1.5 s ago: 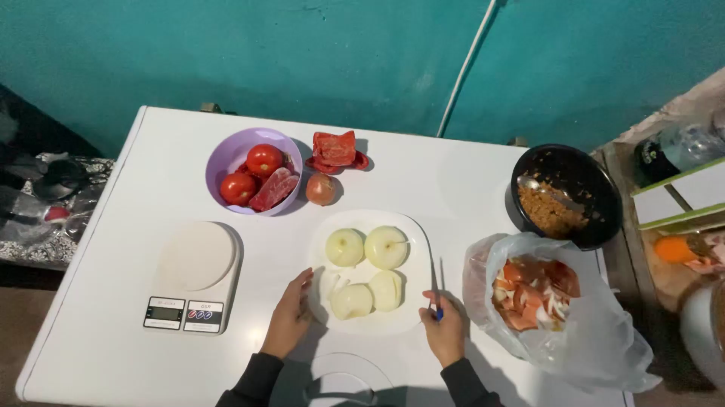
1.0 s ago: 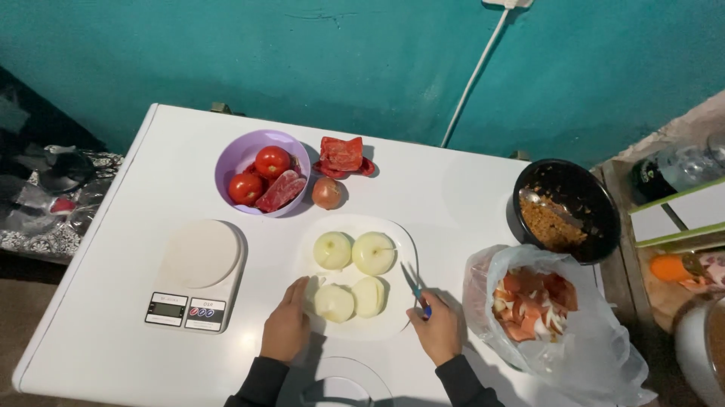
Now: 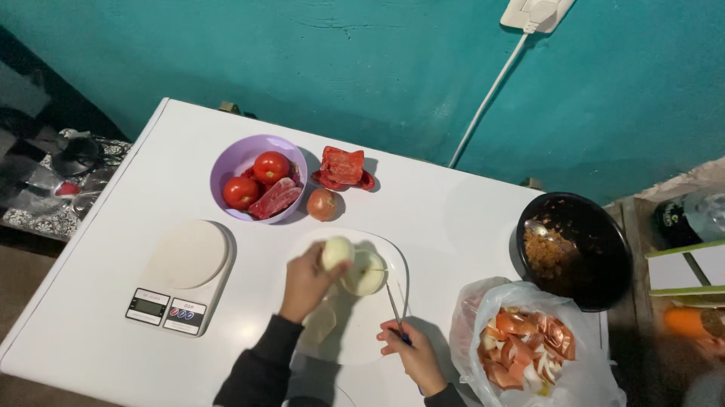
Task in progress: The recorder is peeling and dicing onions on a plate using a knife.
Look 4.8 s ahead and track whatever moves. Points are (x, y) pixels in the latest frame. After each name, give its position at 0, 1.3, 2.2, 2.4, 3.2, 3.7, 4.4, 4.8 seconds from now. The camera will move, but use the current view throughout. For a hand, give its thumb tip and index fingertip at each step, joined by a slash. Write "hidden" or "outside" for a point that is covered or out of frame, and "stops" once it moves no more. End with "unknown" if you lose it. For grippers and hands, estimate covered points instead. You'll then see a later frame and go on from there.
blue-handled knife: (398, 317) (396, 343) (375, 338) (386, 329) (399, 347) (364, 331) (350, 318) (363, 335)
peeled onion half: (319, 321) (365, 327) (350, 324) (349, 324) (345, 323) (346, 321) (342, 322) (341, 316)
peeled onion half: (336, 254) (342, 236) stops
left hand: (349, 267)/(330, 243) (365, 359)/(364, 309) (356, 348)/(341, 307) (353, 346)/(341, 301) (337, 343)/(317, 309) (352, 338)/(339, 310) (346, 336)/(336, 311) (347, 335)/(355, 308)
right hand: (388, 331)/(383, 327) (406, 374)/(401, 349) (385, 367)/(377, 336) (402, 364)/(394, 337) (411, 376)/(409, 344) (372, 359)/(380, 337) (356, 341)/(365, 338) (373, 361)/(387, 352)

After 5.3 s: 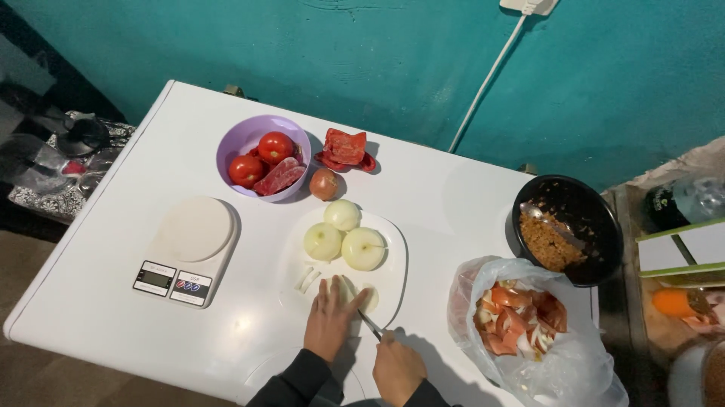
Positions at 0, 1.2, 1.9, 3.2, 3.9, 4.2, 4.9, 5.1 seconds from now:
blue-handled knife: (369, 322) (351, 296) (360, 309) (350, 306) (346, 297) (359, 320) (347, 305) (346, 300)
left hand: (340, 308)/(366, 283) (343, 314)/(340, 283) (348, 317)/(335, 281) (343, 314)/(331, 287) stops
right hand: (379, 348)/(388, 348) (360, 322)/(366, 313) (370, 340)/(384, 329) (355, 334)/(366, 330) (352, 323)/(360, 315) (377, 355)/(382, 349) (355, 334)/(362, 329) (348, 322)/(361, 320)

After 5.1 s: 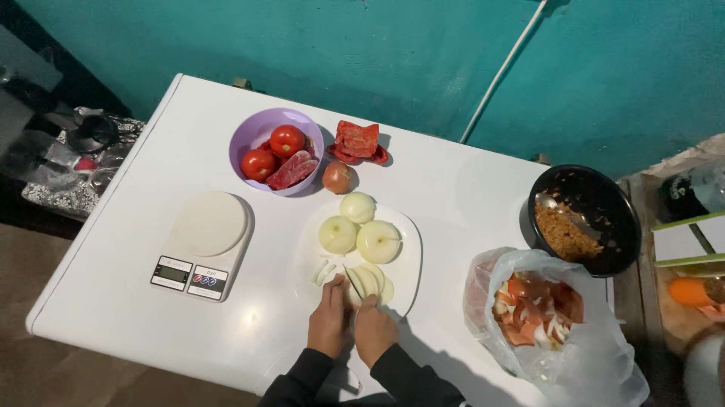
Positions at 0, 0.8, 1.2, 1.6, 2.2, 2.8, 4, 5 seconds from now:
blue-handled knife: (356, 288) (358, 299) (353, 288) (359, 304) (352, 291) (355, 299) (360, 306) (396, 313)
right hand: (359, 310)/(371, 308) (369, 332)/(375, 325) (361, 314)/(368, 307) (373, 339)/(380, 330) (354, 311)/(365, 311) (367, 329)/(373, 322) (373, 330)/(377, 327) (402, 332)/(410, 329)

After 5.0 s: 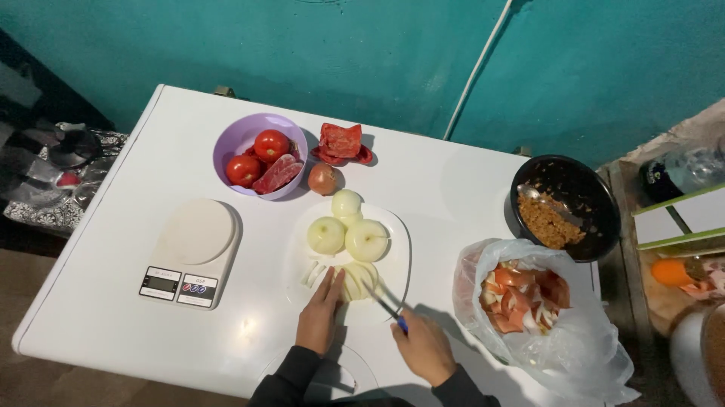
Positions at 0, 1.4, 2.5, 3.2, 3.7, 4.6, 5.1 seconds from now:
blue-handled knife: (387, 308) (375, 259) (367, 275) (369, 277) (368, 272) (373, 289) (361, 278)
left hand: (336, 305)/(340, 270) (347, 282)/(371, 259) (341, 309)/(359, 271) (335, 309)/(355, 271) (346, 312)/(357, 268) (359, 293)/(343, 264) (359, 291)/(343, 264)
right hand: (394, 326)/(402, 323) (351, 296)/(372, 266) (370, 288)/(368, 281) (354, 315)/(371, 273) (356, 308)/(372, 273) (385, 324)/(379, 294) (375, 309)/(365, 281)

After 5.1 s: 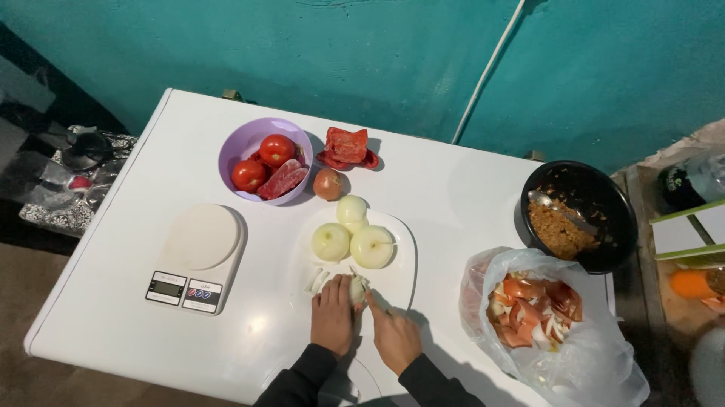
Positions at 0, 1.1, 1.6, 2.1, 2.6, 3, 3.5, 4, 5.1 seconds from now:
blue-handled knife: (366, 288) (361, 290) (375, 309) (359, 290) (363, 297) (372, 303) (361, 299) (362, 300) (358, 304)
left hand: (363, 301)/(348, 274) (362, 301)/(345, 274) (360, 305)/(339, 273) (357, 306)/(341, 275) (358, 306)/(341, 277) (359, 307)/(338, 273) (357, 307)/(338, 276) stops
right hand: (380, 320)/(370, 291) (380, 329)/(369, 294) (386, 341)/(378, 311) (374, 321)/(363, 291) (383, 337)/(373, 306) (395, 346)/(386, 315) (366, 323)/(377, 325) (368, 324)/(378, 327) (365, 332)/(378, 333)

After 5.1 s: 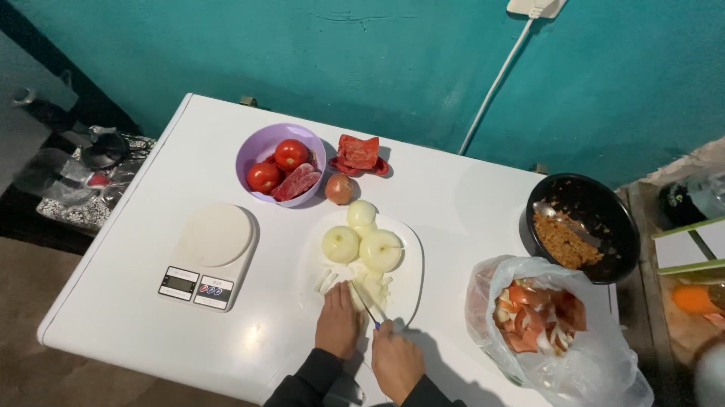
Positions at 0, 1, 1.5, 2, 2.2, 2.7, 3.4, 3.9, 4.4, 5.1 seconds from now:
right hand: (373, 334)/(385, 336) (375, 329)/(384, 331) (385, 339)/(397, 339) (372, 337)/(378, 334) (366, 327)/(374, 327) (372, 335)/(378, 331) (379, 344)/(391, 345) (371, 339)/(383, 342) (363, 323)/(370, 324) (384, 342)/(396, 344)

